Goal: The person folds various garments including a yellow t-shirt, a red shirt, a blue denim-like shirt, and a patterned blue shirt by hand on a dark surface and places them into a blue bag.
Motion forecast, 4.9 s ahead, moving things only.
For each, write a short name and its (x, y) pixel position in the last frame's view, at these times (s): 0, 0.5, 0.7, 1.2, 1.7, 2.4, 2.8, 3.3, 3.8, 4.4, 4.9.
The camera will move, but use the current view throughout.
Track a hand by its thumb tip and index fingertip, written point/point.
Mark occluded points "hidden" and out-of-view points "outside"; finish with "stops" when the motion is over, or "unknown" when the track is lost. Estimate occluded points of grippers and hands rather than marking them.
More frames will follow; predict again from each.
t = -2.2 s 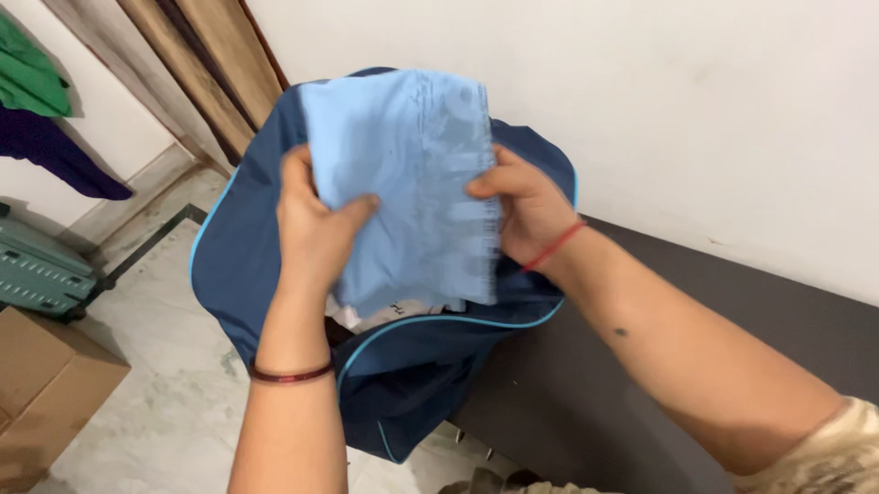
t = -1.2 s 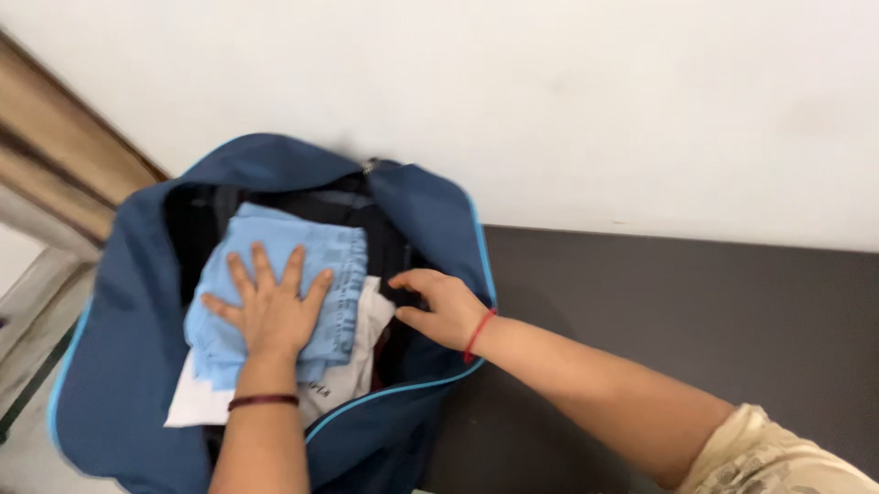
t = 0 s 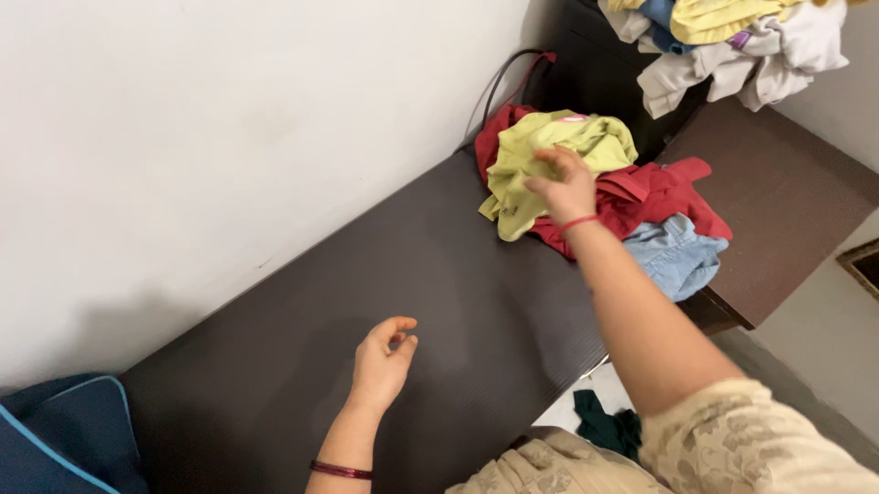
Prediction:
yellow printed t-shirt: (549, 162) (458, 284) (454, 282) (360, 283) (377, 360) (382, 375) (359, 341) (366, 349) (373, 355) (382, 370) (390, 371)
left hand: (414, 342)/(412, 325) (425, 342)/(412, 337) (430, 362)/(384, 336) (188, 388)/(182, 378) (283, 478)/(252, 442) (146, 427)/(127, 400) (298, 456)/(255, 430) outside outside outside outside
right hand: (522, 185)/(533, 157) (501, 304)/(498, 290) (552, 236)/(562, 226) (500, 171)/(501, 167) (461, 341)/(453, 293) (461, 172)/(458, 168) (467, 339)/(468, 299) (535, 296)/(545, 291) (519, 322)/(526, 312) (541, 347)/(537, 341) (554, 343)/(557, 346)

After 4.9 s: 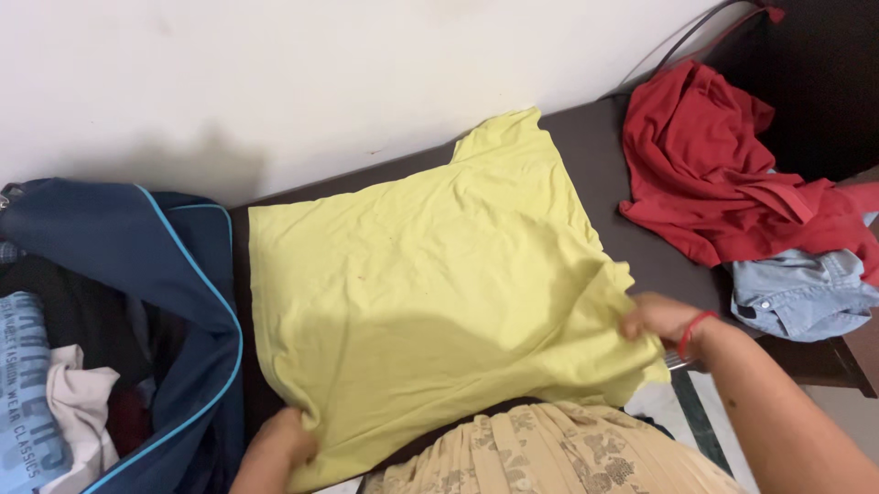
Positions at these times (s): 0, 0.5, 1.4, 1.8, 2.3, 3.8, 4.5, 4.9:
yellow printed t-shirt: (439, 295) (439, 293) (439, 281) (448, 282) (449, 278) (433, 278) (440, 281) (447, 283)
left hand: (324, 425)/(315, 408) (366, 339)/(336, 304) (326, 348)/(288, 327) (330, 439)/(312, 435) (287, 402)/(299, 401) (519, 293)/(524, 307) (471, 297)/(461, 271) (422, 338)/(394, 301)
right hand: (628, 330)/(627, 334) (580, 223)/(598, 213) (607, 270)/(632, 239) (632, 344)/(640, 346) (661, 276)/(638, 290) (595, 266)/(571, 264) (596, 290)/(596, 260) (557, 310)/(576, 264)

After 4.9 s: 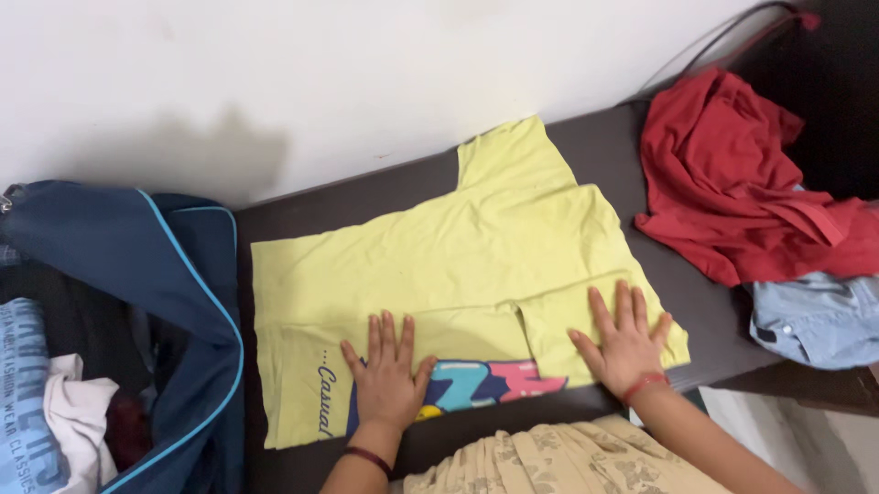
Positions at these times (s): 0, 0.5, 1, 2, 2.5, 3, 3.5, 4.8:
yellow printed t-shirt: (460, 302) (447, 300) (460, 299) (460, 342) (454, 349) (455, 342) stops
left hand: (432, 357)/(406, 317) (306, 290)/(297, 263) (290, 281)/(289, 274) (270, 376)/(269, 366) (273, 386)/(272, 368) (329, 341)/(320, 316) (330, 349)/(301, 325) (300, 365)/(276, 364)
right hand: (573, 336)/(595, 290) (568, 199)/(572, 186) (533, 154)/(532, 151) (621, 368)/(614, 348) (627, 370)/(617, 368) (599, 266)/(594, 246) (599, 290)/(602, 257) (565, 302)/(561, 278)

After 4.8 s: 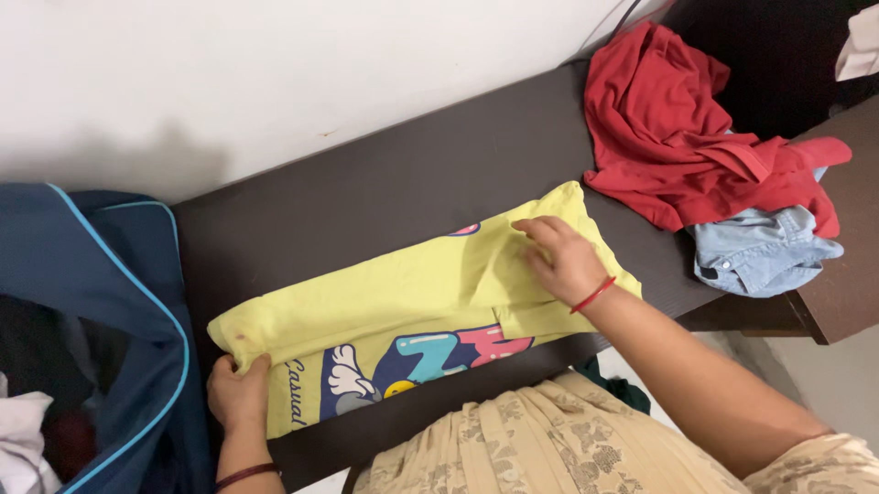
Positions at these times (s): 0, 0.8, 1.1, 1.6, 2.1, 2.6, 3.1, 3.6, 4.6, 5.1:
yellow printed t-shirt: (426, 313) (492, 278) (467, 292) (469, 291) (468, 308) (429, 278) (437, 294) (184, 354) outside outside
left hand: (265, 355)/(241, 358) (389, 306)/(349, 283) (359, 332)/(352, 298) (502, 282)/(469, 232) (423, 298)/(416, 279) (357, 334)/(362, 324) (379, 337)/(355, 296) outside outside (123, 324)/(59, 291)
right hand: (524, 260)/(519, 236) (511, 292)/(508, 276) (457, 322)/(449, 294) (549, 254)/(520, 254) (513, 292)/(505, 270) (521, 274)/(506, 270) (445, 311)/(452, 260) (177, 456)/(118, 360) (65, 487)/(47, 477) (251, 341)/(238, 335)

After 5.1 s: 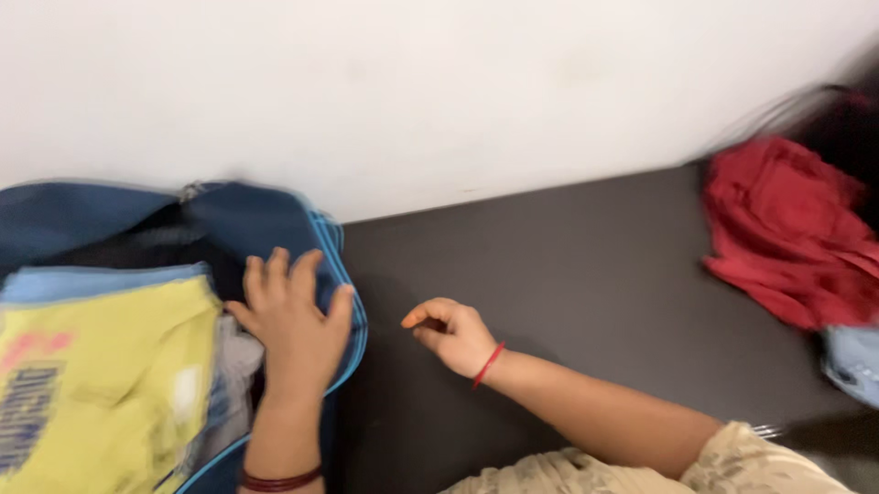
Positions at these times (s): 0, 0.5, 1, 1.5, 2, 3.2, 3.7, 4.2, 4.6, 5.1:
red polo shirt: (797, 231) (797, 231) (852, 232) (681, 256) (580, 256) (523, 301) (554, 336) (540, 362) (540, 303) (522, 298)
left hand: (349, 294)/(319, 261) (596, 310)/(592, 287) (604, 299)/(598, 294) (539, 275)/(537, 262) (567, 297)/(553, 310) (442, 409)/(402, 377) (372, 370)/(383, 363) (281, 273)/(312, 240) (408, 338)/(378, 315) (374, 417)/(369, 397)
right hand: (418, 331)/(409, 325) (629, 298)/(633, 278) (777, 255)/(784, 245) (667, 359)/(656, 353) (630, 328)/(633, 318) (623, 299)/(604, 269) (790, 299)/(802, 285) unknown

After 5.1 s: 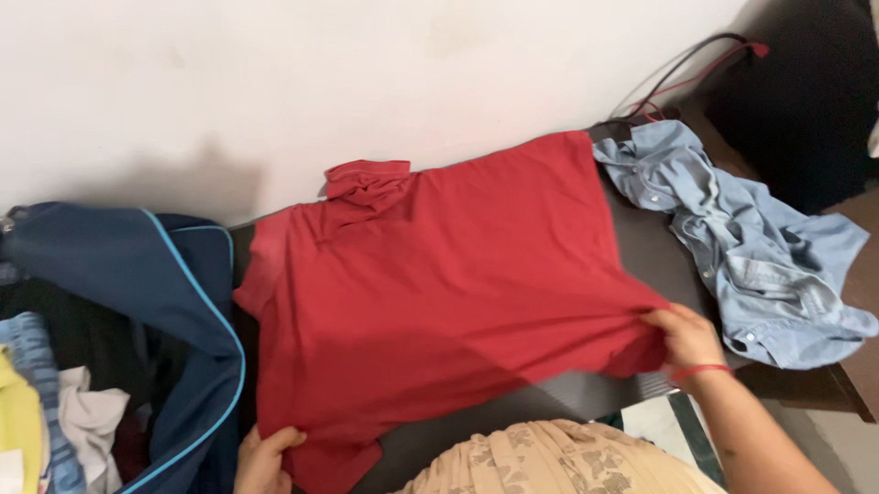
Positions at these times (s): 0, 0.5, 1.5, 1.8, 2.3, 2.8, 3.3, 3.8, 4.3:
red polo shirt: (446, 288) (452, 259) (456, 293) (467, 301) (453, 257) (469, 293) (459, 301) (455, 289) (473, 300)
left hand: (301, 433)/(297, 410) (284, 331)/(286, 303) outside outside/(308, 488) (290, 357)/(252, 353) (309, 442)/(266, 426) (343, 359)/(346, 333) (376, 348)/(345, 320) (330, 405)/(310, 404)
right hand: (649, 318)/(644, 319) (628, 219)/(621, 211) (673, 345)/(680, 325) (712, 322)/(706, 326) (647, 254)/(660, 249) (675, 307)/(686, 291) (626, 266)/(619, 258) (646, 270)/(646, 246) (692, 297)/(703, 286)

